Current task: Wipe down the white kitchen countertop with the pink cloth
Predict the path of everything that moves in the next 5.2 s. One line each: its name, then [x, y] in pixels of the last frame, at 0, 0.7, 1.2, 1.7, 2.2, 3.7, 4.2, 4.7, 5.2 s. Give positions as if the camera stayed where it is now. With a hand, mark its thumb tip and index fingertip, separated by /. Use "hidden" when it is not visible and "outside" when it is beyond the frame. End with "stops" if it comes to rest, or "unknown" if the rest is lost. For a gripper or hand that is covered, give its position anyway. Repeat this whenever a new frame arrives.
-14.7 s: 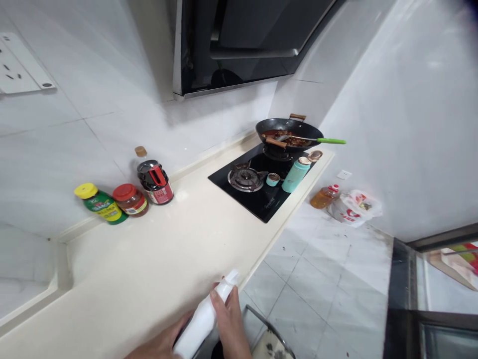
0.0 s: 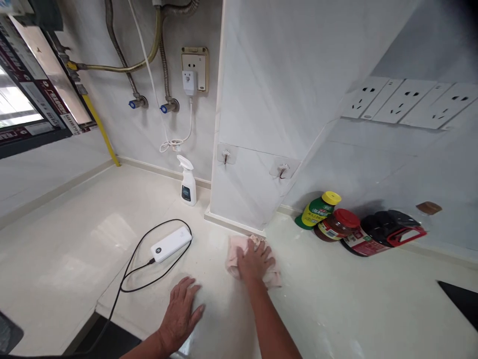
pink cloth: [252, 261] [221, 259] [233, 290] [249, 333] outside [297, 272] [262, 290] [340, 272] outside
left hand: [199, 305]/[200, 289] [201, 306]/[201, 289] [203, 307]/[204, 288] [210, 310]/[211, 291] [229, 286]/[229, 272] [230, 294]/[232, 279] stops
right hand: [239, 250]/[249, 241] [206, 261]/[210, 244] unknown

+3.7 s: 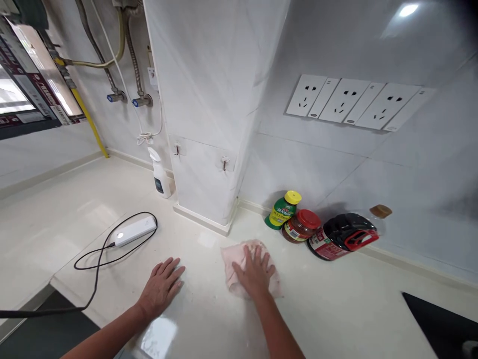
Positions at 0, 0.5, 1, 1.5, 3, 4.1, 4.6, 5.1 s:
pink cloth: [251, 269] [209, 282] [293, 273] [218, 353] [160, 338] [195, 337] [203, 341] [208, 343]
left hand: [179, 282]/[184, 269] [178, 282]/[184, 270] [179, 282]/[185, 268] [179, 280]/[185, 267] [156, 292]/[167, 280] [153, 326]/[165, 316] [152, 325]/[164, 318] [128, 324]/[140, 315]
right hand: [237, 263]/[247, 248] [192, 282]/[192, 263] [278, 259]/[287, 253] outside/[192, 344] outside/[135, 331] [213, 335]/[209, 329] [222, 333]/[222, 318] [223, 323]/[244, 313]

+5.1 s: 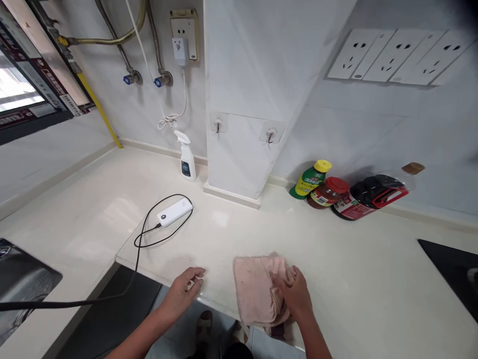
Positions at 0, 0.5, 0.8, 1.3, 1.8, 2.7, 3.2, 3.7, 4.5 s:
pink cloth: [261, 291] [278, 276] [238, 290] [201, 267] [203, 261] [252, 308] [284, 262] [294, 278] [308, 247]
left hand: [200, 281]/[205, 274] [193, 277]/[197, 272] [190, 282]/[195, 276] [185, 283]/[191, 281] [184, 289]/[189, 287] [233, 286]/[234, 283] [258, 276]/[262, 270] [274, 250]/[276, 241] [285, 253]/[286, 239]
right hand: [274, 274]/[286, 267] [268, 277]/[272, 275] [239, 283]/[244, 267] [181, 276]/[177, 257] [174, 285]/[177, 265] [235, 314]/[235, 296] [275, 256]/[281, 239] [274, 269]/[280, 249] [298, 246]/[298, 228]

